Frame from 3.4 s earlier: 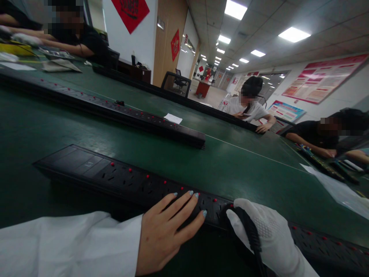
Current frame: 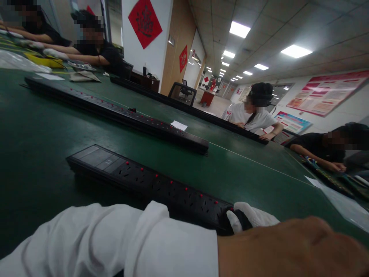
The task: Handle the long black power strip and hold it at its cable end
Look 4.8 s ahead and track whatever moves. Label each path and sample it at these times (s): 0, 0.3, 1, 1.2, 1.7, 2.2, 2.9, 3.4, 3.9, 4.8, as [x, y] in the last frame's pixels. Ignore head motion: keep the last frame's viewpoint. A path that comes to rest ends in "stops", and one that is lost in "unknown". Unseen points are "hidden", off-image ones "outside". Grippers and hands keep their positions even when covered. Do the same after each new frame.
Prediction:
black plug with cable: hidden [238, 216] [222, 205] [219, 203] [222, 210] stops
long black power strip: hidden [211, 210] [199, 202] stops

